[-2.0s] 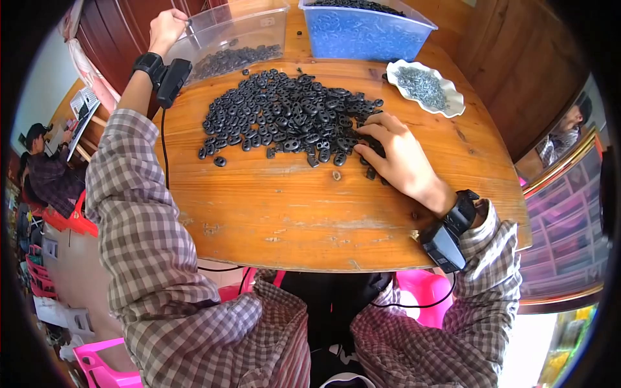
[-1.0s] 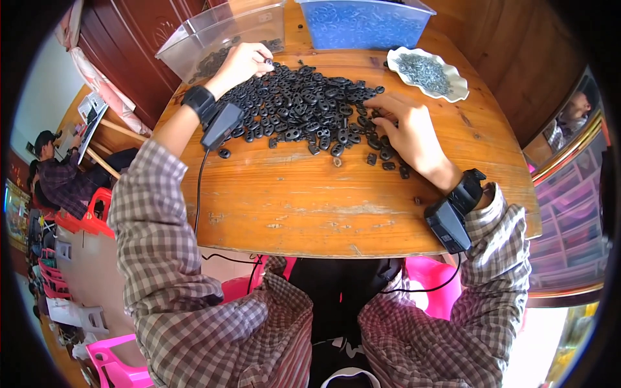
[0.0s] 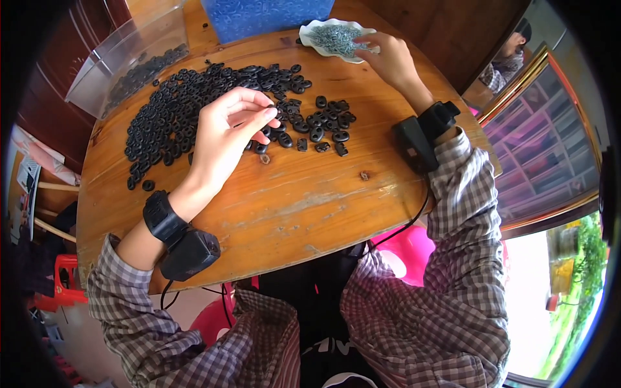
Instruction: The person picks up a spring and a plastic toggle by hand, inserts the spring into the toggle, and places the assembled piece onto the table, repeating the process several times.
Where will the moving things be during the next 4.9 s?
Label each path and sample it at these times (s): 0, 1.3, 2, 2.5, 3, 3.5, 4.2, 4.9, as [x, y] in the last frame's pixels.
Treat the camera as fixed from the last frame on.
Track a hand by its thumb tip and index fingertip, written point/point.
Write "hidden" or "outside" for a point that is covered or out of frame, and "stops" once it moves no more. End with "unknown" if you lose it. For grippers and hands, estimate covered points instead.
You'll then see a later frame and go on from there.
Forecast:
black plastic toggle plunger: [272, 107] [277, 110] [281, 110] [282, 112] [283, 114] [284, 116] [251, 98] [253, 99]
small metal spring: hidden hidden [284, 100] [283, 104] hidden hidden [252, 90] [256, 90]
left hand: [272, 110]/[272, 105] [276, 115]/[276, 112] [273, 112]/[276, 105] [272, 113]/[274, 104] [274, 117]/[279, 109] [280, 121]/[282, 114] [243, 96]/[245, 94] [247, 97]/[250, 93]
right hand: [359, 51]/[358, 43] [372, 55]/[360, 52] [291, 98]/[287, 93] [294, 100]/[287, 93] [291, 111]/[300, 109] [291, 117]/[300, 124] [291, 116]/[289, 109] [297, 112]/[288, 103]

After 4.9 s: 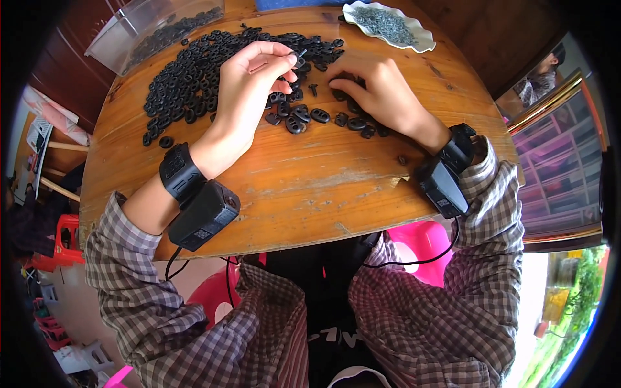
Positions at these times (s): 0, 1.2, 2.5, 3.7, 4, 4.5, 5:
black plastic toggle plunger: [297, 62] [306, 65] [322, 82] [321, 78] [322, 77] [323, 74] hidden
small metal spring: [302, 53] [312, 58] [322, 73] [324, 70] hidden hidden hidden
black oval toggle housing: hidden [344, 86] [331, 70] [336, 66] [331, 68] stops
left hand: [292, 59]/[294, 56] [299, 64]/[302, 61] [319, 79]/[319, 75] [316, 75]/[315, 72] [315, 74]/[318, 71] [312, 73]/[315, 68] [316, 76]/[322, 68]
right hand: [340, 84]/[331, 73] [354, 88]/[349, 77] [345, 73]/[332, 53] [339, 78]/[327, 52] [339, 80]/[324, 56] [341, 80]/[334, 56] [343, 80]/[329, 62]

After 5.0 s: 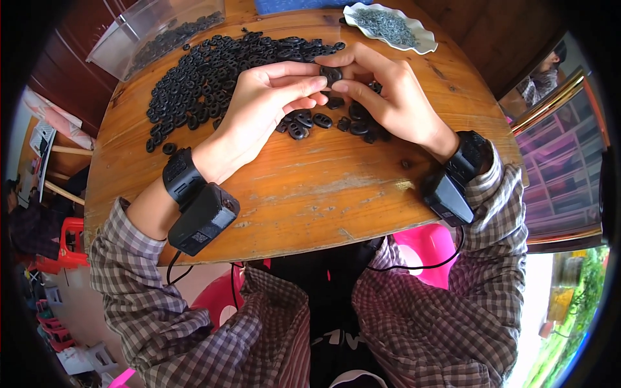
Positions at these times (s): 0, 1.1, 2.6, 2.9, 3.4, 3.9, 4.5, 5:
left hand: [316, 81]/[323, 72] [323, 82]/[329, 83] [168, 60]/[188, 46] [186, 56]/[191, 50] [275, 66]/[277, 62] [324, 73]/[323, 65] [342, 73]/[344, 69] [326, 130]/[335, 122]
right hand: [343, 85]/[329, 66] [339, 97]/[333, 73] [342, 82]/[334, 72] [347, 79]/[338, 71] [349, 76]/[338, 62] [403, 40]/[399, 31] [396, 47]/[391, 38] [400, 47]/[393, 38]

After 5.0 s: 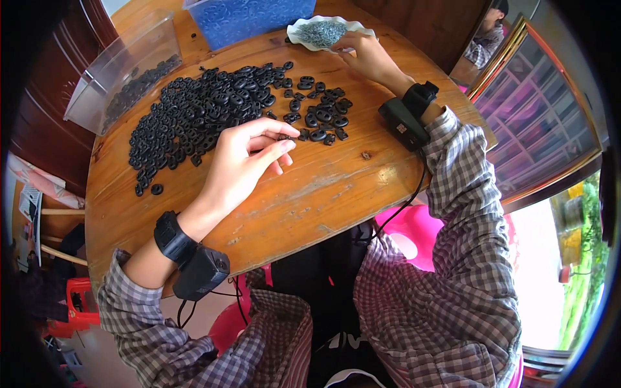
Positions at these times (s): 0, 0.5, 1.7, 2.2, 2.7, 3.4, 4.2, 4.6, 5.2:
black plastic toggle plunger: [284, 138] [288, 144] [268, 121] [266, 118] [267, 118] [271, 117] [277, 122] [276, 122] [246, 107]
small metal spring: hidden hidden hidden [272, 106] [274, 113] [271, 110] hidden hidden [252, 100]
left hand: [288, 144]/[295, 135] [294, 150]/[299, 143] [274, 126]/[272, 115] [265, 122]/[266, 114] [267, 120]/[266, 115] [268, 119]/[269, 113] [274, 128]/[274, 122] [274, 127]/[273, 121] [244, 109]/[245, 105]
right hand: [344, 51]/[336, 45] [354, 48]/[335, 26] [326, 51]/[325, 44] [288, 101]/[270, 80] [285, 108]/[268, 86] [285, 107]/[269, 93] [290, 120]/[275, 99] [289, 122]/[277, 102] [296, 133]/[290, 118]

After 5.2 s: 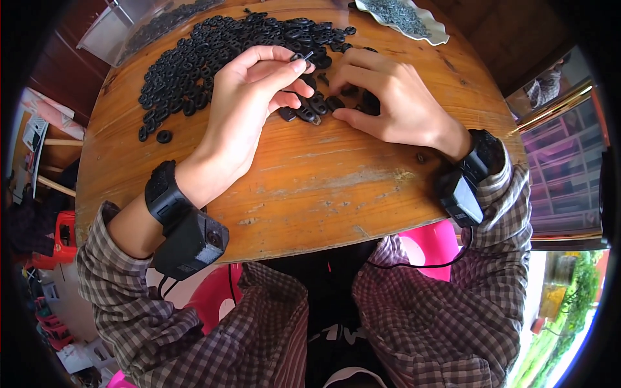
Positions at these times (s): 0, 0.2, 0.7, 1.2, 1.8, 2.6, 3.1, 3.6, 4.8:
black plastic toggle plunger: [300, 61] [306, 64] [314, 70] [319, 71] [323, 84] hidden hidden hidden hidden
small metal spring: [309, 55] [316, 60] [324, 66] [328, 67] hidden hidden hidden hidden hidden
black oval toggle housing: [335, 104] [349, 92] [340, 61] [340, 62] [333, 79] [337, 75] [338, 86] [343, 91] [337, 96]
left hand: [298, 63]/[298, 59] [305, 67]/[305, 63] [311, 72]/[310, 64] [315, 72]/[314, 68] [317, 81]/[319, 76] [327, 83]/[326, 81] [331, 81]/[331, 90] [335, 89]/[334, 97] [329, 95]/[328, 100]
right hand: [348, 107]/[347, 89] [350, 96]/[346, 82] [356, 70]/[339, 48] [356, 74]/[337, 50] [353, 84]/[335, 65] [339, 99]/[335, 55] [338, 100]/[333, 65] [340, 106]/[333, 75] [336, 114]/[329, 81]

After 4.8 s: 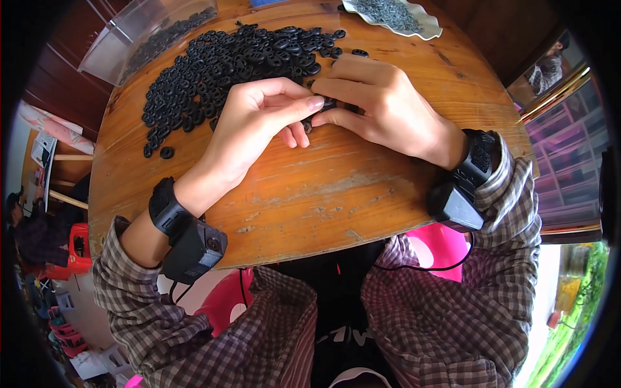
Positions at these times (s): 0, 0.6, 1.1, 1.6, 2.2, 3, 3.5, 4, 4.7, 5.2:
black plastic toggle plunger: hidden hidden [255, 36] [298, 30] hidden hidden hidden hidden [320, 87] [321, 86]
small metal spring: hidden hidden hidden hidden hidden hidden hidden hidden [331, 42] [325, 77]
left hand: [318, 103]/[319, 108] [116, 13]/[107, 17] [261, 39]/[265, 30] [285, 38]/[285, 32] [331, 109]/[338, 104] unknown
right hand: [328, 121]/[317, 89] [339, 72]/[337, 56] [418, 21]/[414, 17] [410, 31]/[401, 26] [418, 30]/[408, 23] [413, 33]/[394, 23] [402, 36]/[400, 19] [414, 38]/[402, 21] [347, 42]/[342, 35] [337, 77]/[329, 69]

